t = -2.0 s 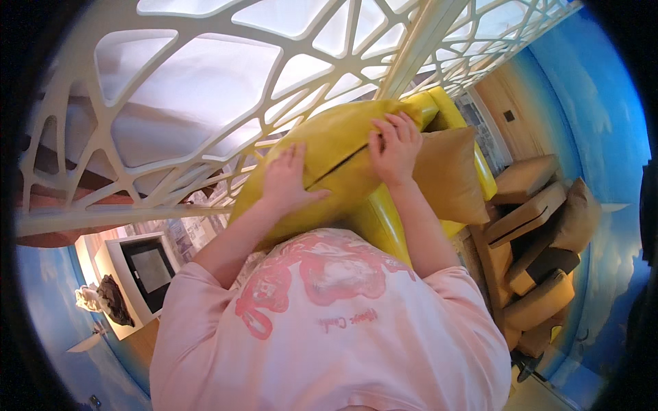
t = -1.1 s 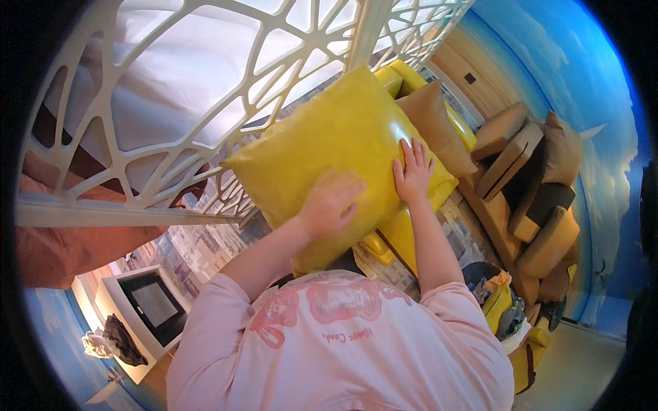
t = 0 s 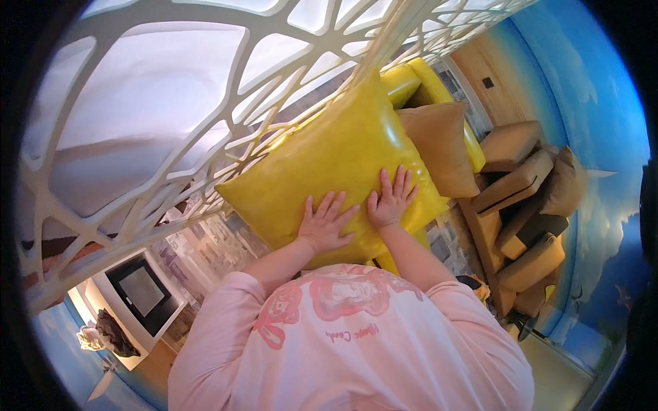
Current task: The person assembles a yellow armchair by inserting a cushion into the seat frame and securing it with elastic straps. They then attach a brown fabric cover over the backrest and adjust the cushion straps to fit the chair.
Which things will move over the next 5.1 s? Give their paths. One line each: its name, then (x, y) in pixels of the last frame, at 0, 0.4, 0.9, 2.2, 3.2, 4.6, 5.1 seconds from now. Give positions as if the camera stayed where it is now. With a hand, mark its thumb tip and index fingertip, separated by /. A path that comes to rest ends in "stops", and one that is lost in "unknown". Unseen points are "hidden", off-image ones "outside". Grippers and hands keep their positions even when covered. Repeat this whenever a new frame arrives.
yellow leather pillow: (329, 170) (327, 171) (335, 173) (344, 162) (416, 172) (438, 169) (438, 169)
left hand: (351, 238)/(356, 207) (345, 229)/(350, 201) (333, 219)/(336, 192) (255, 181)/(264, 180) (425, 170)/(434, 138) (415, 332)/(426, 326) (424, 338)/(428, 333)
right hand: (373, 192)/(382, 170) (365, 186)/(373, 165) (354, 178)/(361, 157) (390, 208)/(407, 190) (394, 249)/(414, 231) (413, 357)/(418, 352) (421, 359)/(423, 356)

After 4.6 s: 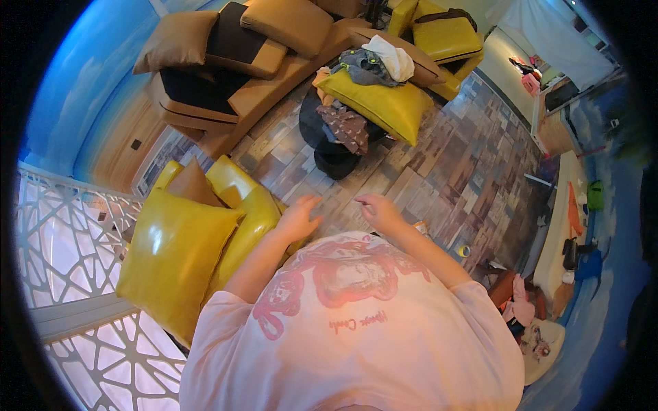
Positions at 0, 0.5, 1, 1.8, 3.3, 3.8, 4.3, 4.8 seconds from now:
brown garment with green print: (447, 16) (447, 16) (447, 16) (447, 16) (447, 16) (447, 16) (447, 16) (458, 24)
left hand: (320, 218)/(317, 199) (340, 192)/(338, 181) (327, 122)/(326, 119) (427, 100)/(419, 105) (483, 47)/(482, 44) (493, 43)/(490, 40) (482, 38)/(480, 36) (472, 32)/(469, 30)
right hand: (361, 208)/(356, 199) (377, 182)/(374, 178) (359, 107)/(360, 105) (488, 129)/(490, 138) (492, 51)/(493, 51) (489, 33)/(489, 33) (470, 23)/(469, 20) (466, 26)/(466, 26)

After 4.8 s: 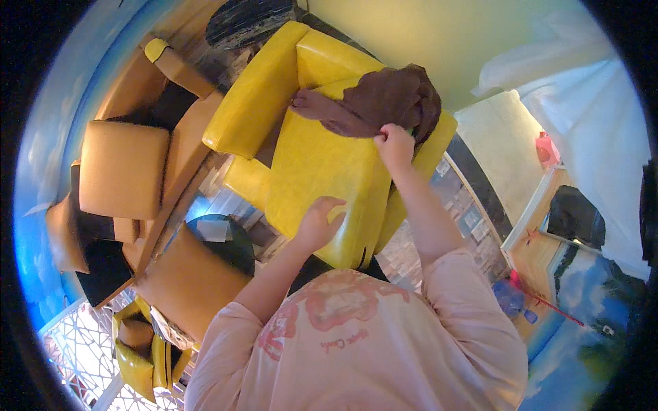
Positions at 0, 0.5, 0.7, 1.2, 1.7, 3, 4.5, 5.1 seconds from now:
brown garment with green print: (380, 103) (392, 169) (369, 182) (285, 275) (216, 317) (205, 337) stops
left hand: (343, 216)/(341, 202) (352, 209)/(353, 189) (316, 219)/(323, 200) (274, 320)/(260, 301) (257, 345)/(225, 335) (225, 310)/(204, 295) (215, 176)/(221, 152) (162, 87)/(165, 83)
right hand: (380, 136)/(383, 131) (353, 229)/(354, 217) (355, 239)/(362, 210) (308, 290)/(302, 280) (212, 359)/(203, 349) (221, 330)/(208, 320) (233, 154)/(235, 140) (159, 105)/(162, 99)

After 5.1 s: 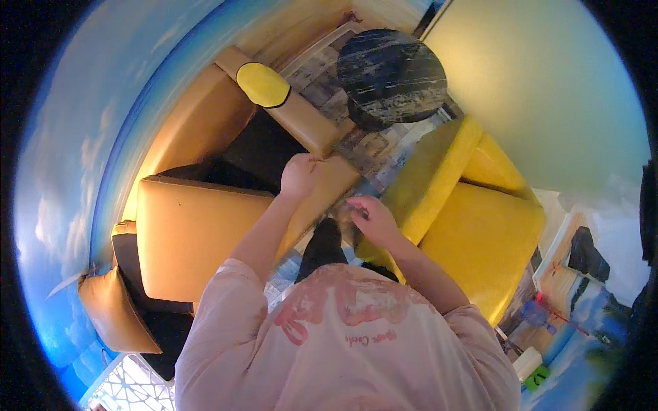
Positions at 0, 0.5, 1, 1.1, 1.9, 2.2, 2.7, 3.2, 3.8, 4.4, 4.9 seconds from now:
yellow cloth with black trim: (262, 84) (261, 84) (323, 125) (358, 143) (441, 249) (469, 244) (488, 206) (498, 201) (497, 207) (460, 209) (464, 232)
left hand: (319, 167)/(317, 159) (287, 116)/(282, 106) (342, 152)/(342, 142) (363, 170)/(362, 162) (418, 232)/(418, 226) (418, 214)/(426, 206) (444, 172)/(437, 153) (461, 163)/(454, 144) (448, 168)/(450, 159) (426, 209)/(433, 205) (442, 218)/(437, 210)
right hand: (352, 214)/(350, 202) (357, 201)/(356, 191) (368, 199)/(371, 187) (373, 197)/(384, 178) (433, 242)/(431, 233) (455, 235)/(455, 226) (467, 219)/(465, 212) (475, 216)/(474, 211) (472, 219)/(472, 212) (450, 211)/(447, 206) (458, 234)/(454, 232)

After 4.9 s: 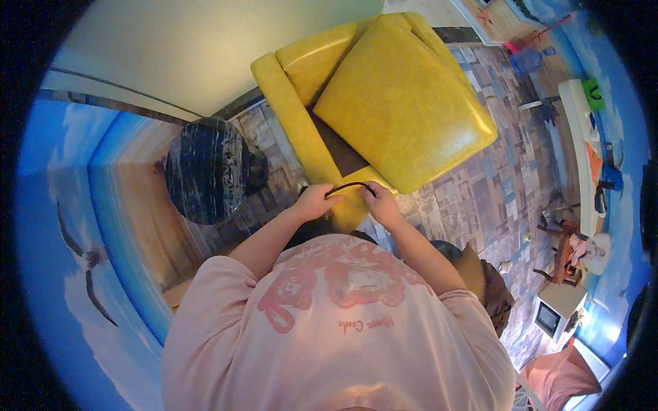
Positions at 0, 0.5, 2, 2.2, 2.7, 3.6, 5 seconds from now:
yellow cloth with black trim: (349, 203) (331, 177) (274, 78) (276, 82) (300, 126) (278, 97) (371, 141)
left hand: (339, 199)/(333, 196) (313, 171)/(312, 170) (274, 77)/(258, 72) (267, 79)/(259, 80) (292, 110)/(273, 109) (274, 90)/(256, 86) (366, 157)/(368, 146)
right hand: (362, 190)/(361, 187) (348, 165)/(350, 162) (266, 94)/(268, 76) (267, 99)/(267, 77) (302, 169)/(311, 136) (273, 135)/(278, 106) (367, 153)/(382, 138)

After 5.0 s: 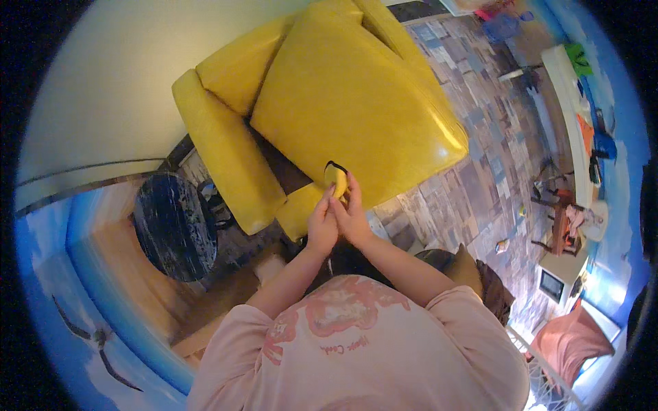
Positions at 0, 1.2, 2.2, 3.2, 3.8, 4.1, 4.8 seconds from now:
yellow cloth with black trim: (335, 181) (454, 121) (432, 119) (443, 78) (446, 89) (426, 85) (394, 68)
yellow seat cushion: (355, 108) (376, 100) (362, 87) (362, 87) (362, 87) (355, 88) (355, 82)
left hand: (332, 200)/(332, 185) (454, 152)/(448, 129) (444, 120)/(431, 104) (447, 95)/(427, 83) (440, 109)/(434, 105) (434, 116)/(412, 110) (419, 106)/(401, 107)
right hand: (332, 200)/(348, 174) (459, 126)/(454, 119) (430, 123)/(417, 120) (454, 72)/(442, 65) (449, 76)/(439, 55) (432, 113)/(421, 91) (424, 102)/(406, 90)

